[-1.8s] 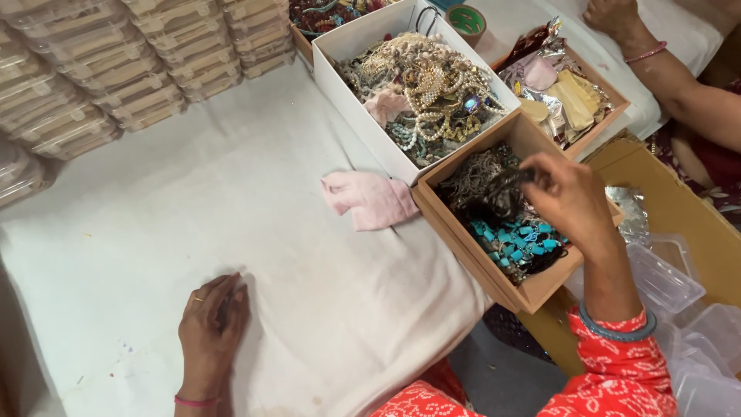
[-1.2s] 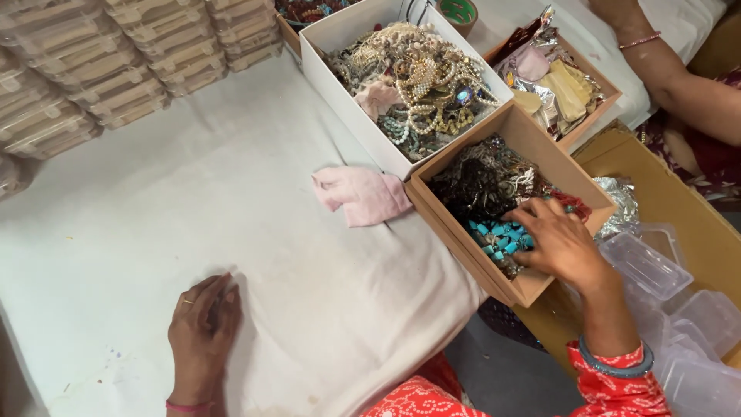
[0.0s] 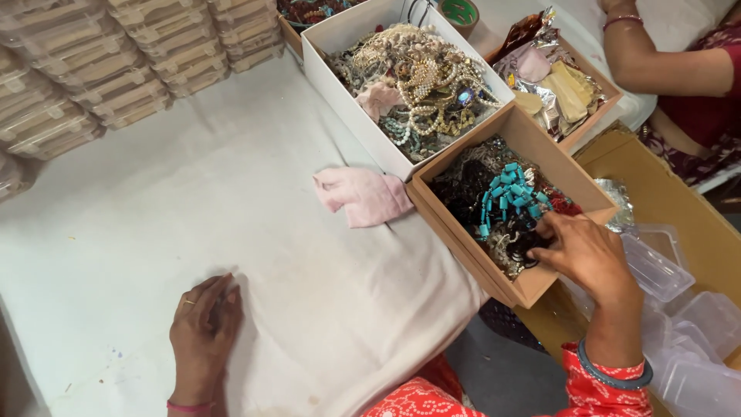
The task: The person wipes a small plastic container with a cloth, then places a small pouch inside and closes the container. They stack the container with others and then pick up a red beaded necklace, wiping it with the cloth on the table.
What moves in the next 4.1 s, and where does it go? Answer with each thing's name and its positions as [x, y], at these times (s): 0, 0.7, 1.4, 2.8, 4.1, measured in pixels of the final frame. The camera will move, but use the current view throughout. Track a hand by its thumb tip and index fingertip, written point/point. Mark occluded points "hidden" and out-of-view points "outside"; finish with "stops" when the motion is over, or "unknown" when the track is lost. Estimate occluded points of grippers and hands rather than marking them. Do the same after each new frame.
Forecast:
red beaded necklace: [563, 205] [557, 219] [560, 212] [293, 188] [226, 280]
pink cloth: [364, 195] [364, 195] [364, 195] [364, 195] [330, 180]
left hand: [232, 297]/[228, 276] [233, 297]/[228, 277] [232, 298]/[227, 278] [222, 293]/[216, 276] [251, 335]/[244, 316]
right hand: [530, 253]/[540, 230] [550, 202]/[551, 191] [592, 196]/[594, 191] [285, 130]/[272, 109] [342, 187]/[326, 168]

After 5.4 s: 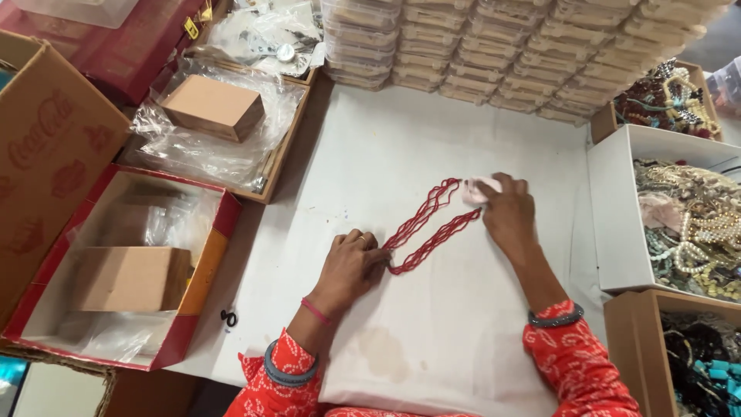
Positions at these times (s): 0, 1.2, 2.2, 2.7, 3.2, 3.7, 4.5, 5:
red beaded necklace: [426, 229] [426, 227] [438, 211] [489, 214] [548, 196] [484, 220] [471, 217] [453, 220]
pink cloth: [479, 191] [497, 217] [527, 213] [531, 211] [544, 214] [535, 210] [426, 244] [514, 218]
left hand: [381, 268]/[389, 261] [381, 266]/[386, 258] [485, 240]/[477, 227] [524, 160]/[517, 166] [516, 199]/[527, 176] [409, 256]/[407, 240] [371, 260]/[369, 250] [440, 240]/[435, 213]
right hand: [489, 206]/[472, 188] [509, 227]/[492, 211] [535, 224]/[534, 203] [539, 224]/[535, 204] [545, 219]/[551, 205] [536, 221]/[538, 205] [455, 254]/[433, 242] [518, 222]/[523, 203]

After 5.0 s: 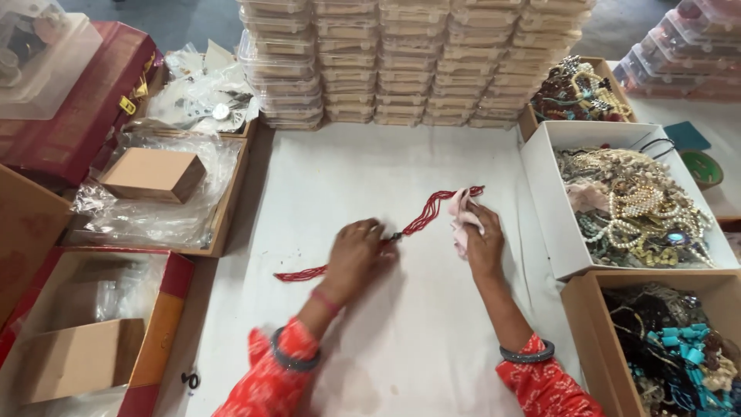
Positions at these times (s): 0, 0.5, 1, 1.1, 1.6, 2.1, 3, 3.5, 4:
red beaded necklace: [401, 233] [395, 255] [389, 264] [392, 262] [392, 262] [439, 219] [386, 261] [406, 248] [406, 249]
pink cloth: [463, 220] [433, 222] [407, 242] [442, 219] [428, 235] [484, 208] [407, 241] [455, 218] [463, 224]
left hand: [392, 254]/[383, 229] [385, 269]/[384, 258] [382, 274]/[379, 264] [383, 276]/[377, 270] [381, 274]/[378, 267] [422, 219]/[420, 217] [367, 271]/[358, 245] [364, 271]/[356, 251] [364, 276]/[361, 257]
right hand: [467, 223]/[468, 204] [453, 237]/[428, 221] [427, 251]/[403, 240] [460, 231]/[437, 216] [439, 242]/[420, 244] [499, 220]/[490, 203] [414, 253]/[406, 236] [458, 230]/[448, 220] [473, 235]/[457, 225]

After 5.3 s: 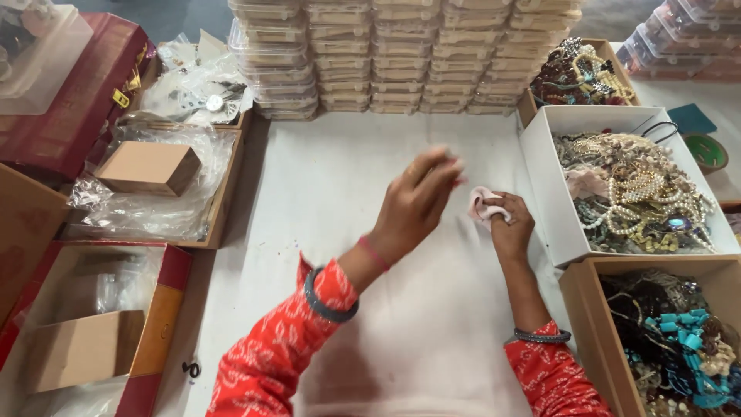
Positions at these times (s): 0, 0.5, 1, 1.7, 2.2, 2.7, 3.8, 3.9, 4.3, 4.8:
red beaded necklace: [459, 177] [405, 229] [396, 236] [395, 248] [399, 242] [395, 250] [391, 247] [397, 244] [422, 224] [420, 228]
pink cloth: [486, 205] [461, 203] [440, 202] [438, 202] [460, 203] [424, 202] [438, 239] [464, 221] [377, 246] [371, 255]
left hand: [454, 182]/[457, 165] [381, 281]/[380, 250] [368, 283]/[367, 273] [367, 292]/[364, 282] [365, 291]/[361, 282] [362, 294]/[358, 284] [358, 283]/[359, 274] stops
right hand: [498, 215]/[486, 200] [469, 214]/[467, 197] [453, 221]/[435, 204] [453, 213]/[438, 198] [467, 220]/[454, 208] [439, 214]/[421, 200] [456, 244]/[434, 231] [476, 235]/[459, 221] [390, 260]/[372, 248] [393, 262]/[371, 247]

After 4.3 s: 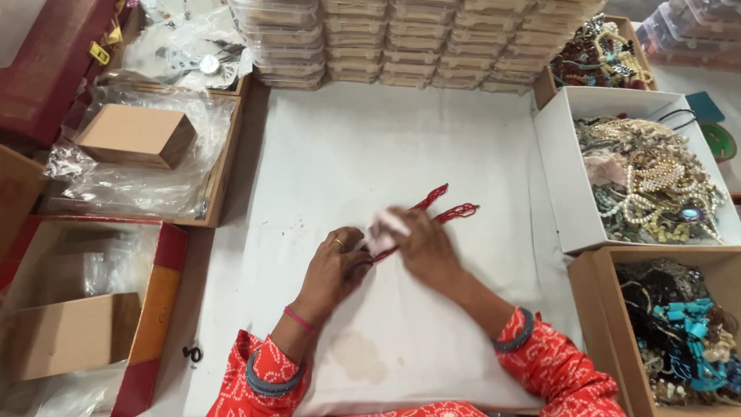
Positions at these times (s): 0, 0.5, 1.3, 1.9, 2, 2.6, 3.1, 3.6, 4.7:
red beaded necklace: [435, 208] [433, 212] [435, 247] [419, 252] [415, 253] [430, 238] [432, 238] [430, 236] hidden
pink cloth: [386, 229] [381, 239] [482, 191] [421, 225] [411, 234] [458, 200] [466, 200] [478, 212] [503, 192]
left hand: [365, 268]/[369, 258] [364, 268]/[369, 257] [460, 204]/[470, 185] [408, 296]/[411, 257] [403, 298]/[404, 259] [404, 297]/[406, 259] [405, 296]/[408, 259] [404, 295]/[405, 259] [464, 221]/[464, 221]
right hand: [399, 245]/[380, 231] [403, 247]/[381, 231] [494, 208]/[483, 188] [439, 223]/[428, 205] [430, 241]/[402, 229] [470, 220]/[453, 205] [478, 214]/[465, 199] [493, 226]/[476, 215] [514, 212]/[505, 193]

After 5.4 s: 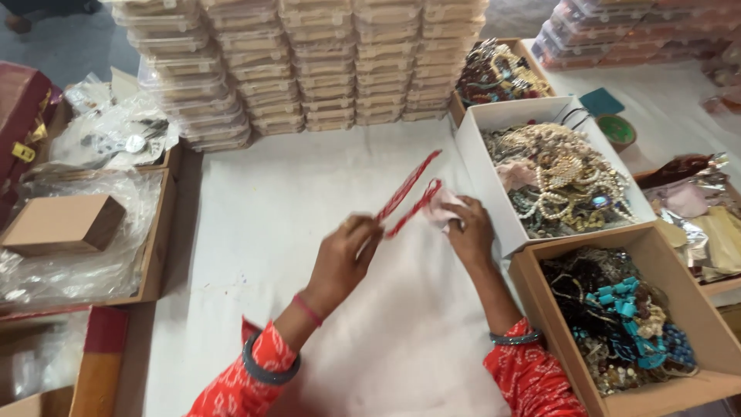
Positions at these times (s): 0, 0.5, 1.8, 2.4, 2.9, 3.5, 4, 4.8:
red beaded necklace: [409, 198] [378, 251] [399, 233] [392, 244] [400, 240] [393, 241] [394, 239] [370, 260]
pink cloth: [445, 208] [390, 231] [354, 267] [375, 254] [347, 272] [367, 280] [359, 279] [399, 226]
left hand: [377, 238]/[380, 230] [362, 293]/[358, 267] [338, 299]/[342, 289] [337, 295]/[340, 286] [334, 295]/[336, 289] [336, 294]/[339, 280] stops
right hand: [454, 220]/[444, 206] [410, 243]/[391, 226] [367, 278]/[343, 270] [392, 263]/[364, 252] [374, 279]/[349, 266] [386, 288]/[365, 289] [382, 289]/[361, 286] [415, 241]/[392, 229]

